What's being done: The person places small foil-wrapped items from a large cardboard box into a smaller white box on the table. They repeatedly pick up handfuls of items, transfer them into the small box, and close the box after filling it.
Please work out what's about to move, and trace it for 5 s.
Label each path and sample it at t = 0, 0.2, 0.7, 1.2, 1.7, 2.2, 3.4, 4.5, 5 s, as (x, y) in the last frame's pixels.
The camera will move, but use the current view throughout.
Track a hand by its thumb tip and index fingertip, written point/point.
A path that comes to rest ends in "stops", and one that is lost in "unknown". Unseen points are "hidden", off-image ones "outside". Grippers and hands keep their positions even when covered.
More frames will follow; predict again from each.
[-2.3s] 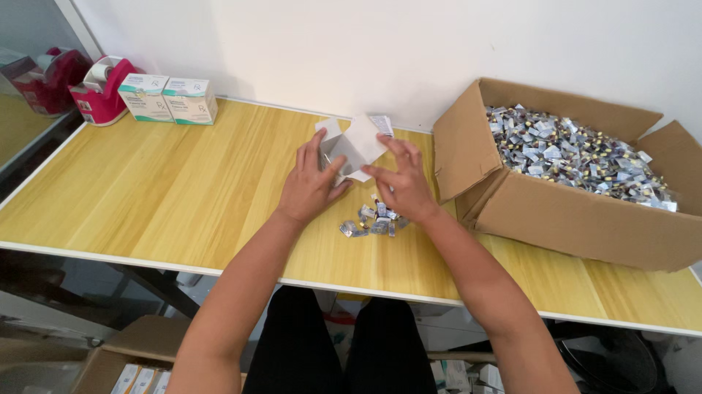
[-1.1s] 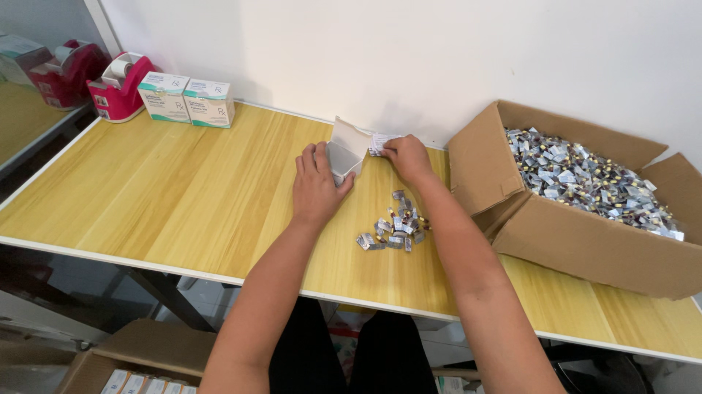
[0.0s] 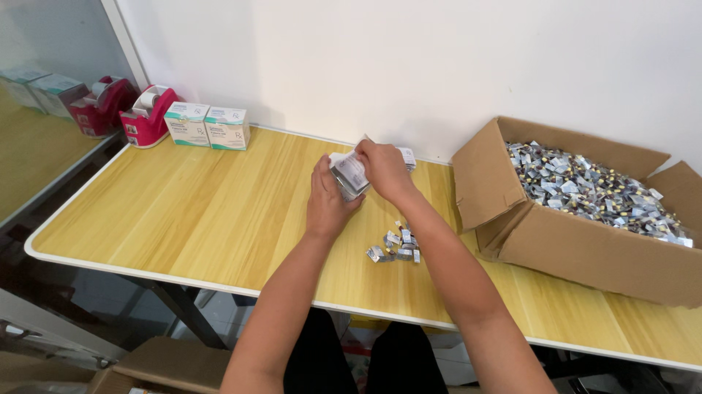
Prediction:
folded paper leaflet: (350, 169) (351, 177) (348, 183) (350, 187) hidden hidden hidden hidden hidden
left hand: (363, 198)/(325, 154) (364, 201)/(333, 154) (361, 197)/(334, 155) (364, 200)/(338, 156) (363, 201)/(338, 157) (367, 209)/(350, 161) (370, 209)/(335, 162) (479, 204)/(468, 188) (549, 211)/(565, 180)
right hand: (359, 155)/(360, 153) (357, 166)/(357, 163) (351, 173)/(354, 171) (353, 173)/(347, 173) (354, 188)/(339, 182) (367, 208)/(361, 201) (386, 188)/(368, 184) (563, 195)/(573, 162) (577, 222)/(570, 189)

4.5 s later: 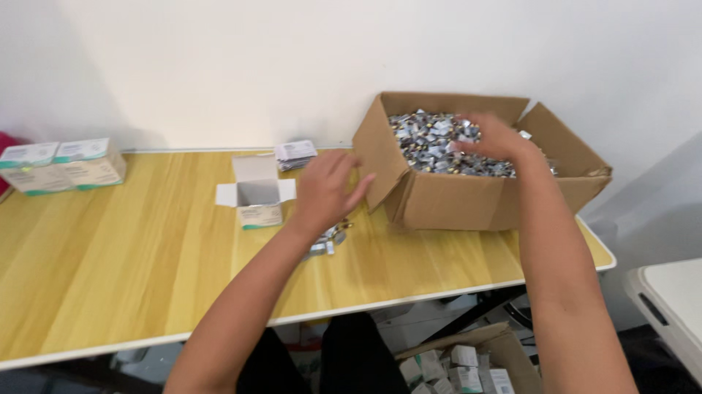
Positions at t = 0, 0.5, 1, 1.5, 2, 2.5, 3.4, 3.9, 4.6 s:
handful of foil-wrapped capsules: hidden hidden (442, 110) (423, 110) (307, 164) (303, 214) (309, 212) hidden hidden
handful of foil-wrapped capsules: hidden (473, 153) (484, 129) (473, 120) (348, 147) (318, 207) (324, 207) hidden hidden
left hand: (368, 178)/(355, 165) (446, 168)/(456, 136) (441, 125)/(444, 119) (432, 110)/(420, 106) (319, 162)/(317, 157) (304, 222)/(301, 205) (314, 215)/(308, 195) (301, 206)/(296, 204) (299, 226)/(297, 217)
right hand: (452, 151)/(457, 119) (473, 172)/(464, 144) (472, 138)/(478, 120) (459, 124)/(460, 121) (336, 142)/(336, 137) (318, 216)/(317, 200) (324, 218)/(313, 196) (325, 211)/(316, 194) (323, 201)/(302, 187)

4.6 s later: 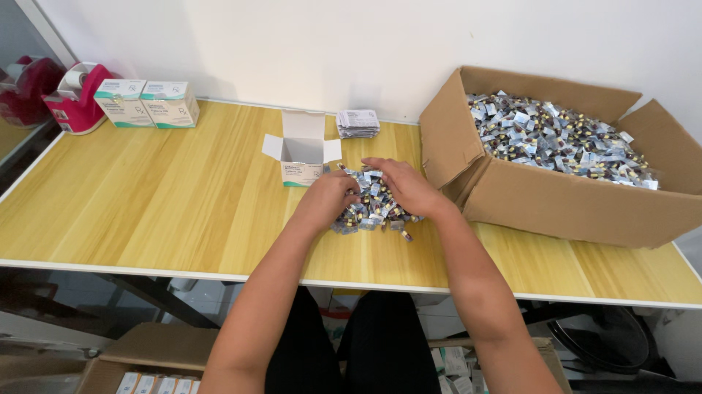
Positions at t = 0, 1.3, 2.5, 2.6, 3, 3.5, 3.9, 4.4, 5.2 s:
left hand: (358, 201)/(356, 191) (322, 199)/(324, 196) (323, 206)/(324, 204) (324, 204)/(324, 202) (299, 160)/(294, 147) (325, 205)/(327, 201) (325, 220)/(329, 215) (314, 184)/(316, 179) (337, 216)/(334, 208)
right hand: (386, 179)/(366, 161) (334, 179)/(334, 174) (348, 197)/(339, 191) (350, 198)/(343, 192) (338, 190)/(336, 187) (335, 181)/(330, 177) (333, 188)/(333, 184) (336, 179)/(335, 176) (327, 154)/(328, 146)

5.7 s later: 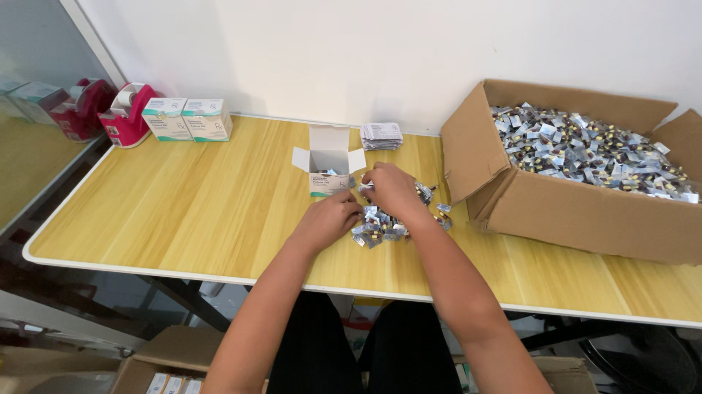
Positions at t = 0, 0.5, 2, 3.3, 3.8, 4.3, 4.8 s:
left hand: (359, 218)/(359, 212) (323, 173)/(318, 157) (356, 257)/(357, 239) (365, 227)/(364, 222) (365, 229)/(363, 224) (359, 213)/(354, 206) (364, 247)/(359, 233)
right hand: (364, 192)/(366, 184) (365, 194)/(364, 195) (376, 219)/(376, 211) (361, 172)/(362, 164) (368, 201)/(369, 197) (359, 157)/(359, 149) (371, 203)/(371, 201)

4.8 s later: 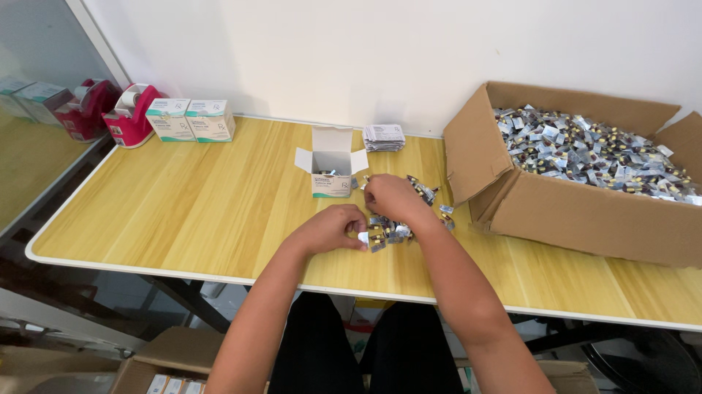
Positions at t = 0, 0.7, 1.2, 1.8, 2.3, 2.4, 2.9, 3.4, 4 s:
left hand: (365, 249)/(359, 235) (349, 195)/(349, 189) (350, 200)/(348, 197) (365, 216)/(361, 214) (348, 189)/(344, 183) (361, 207)/(355, 202) (370, 224)/(364, 218) (355, 217)/(354, 214) (326, 173)/(319, 162)
right hand: (371, 205)/(371, 203) (371, 173)/(371, 171) (355, 198)/(352, 194) (359, 175)/(353, 161) (371, 187)/(368, 183) (370, 195)/(367, 192) (359, 165)/(357, 153) (371, 212)/(368, 205) (371, 167)/(372, 162)

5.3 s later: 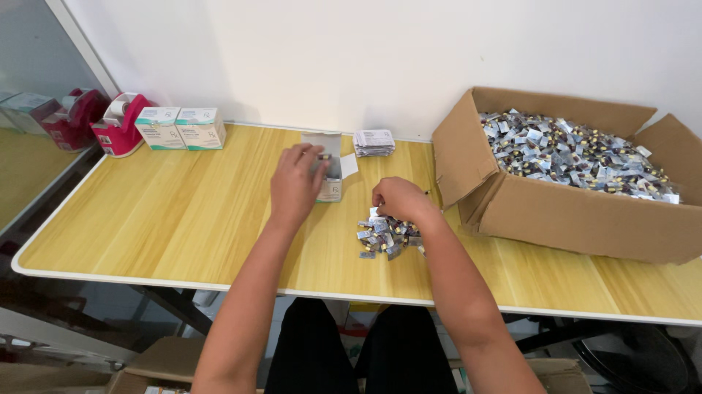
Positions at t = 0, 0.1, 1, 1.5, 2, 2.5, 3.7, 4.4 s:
left hand: (327, 166)/(322, 156) (348, 188)/(344, 182) (354, 207)/(351, 204) (362, 233)/(360, 228) (335, 186)/(332, 184) (353, 199)/(351, 195) (355, 202)/(352, 201) (357, 203)/(358, 196)
right hand: (382, 214)/(379, 206) (380, 214)/(378, 206) (355, 153)/(356, 146) (381, 220)/(380, 215) (357, 164)/(360, 156) (371, 209)/(370, 203) (355, 167)/(351, 152) (400, 169)/(396, 166)

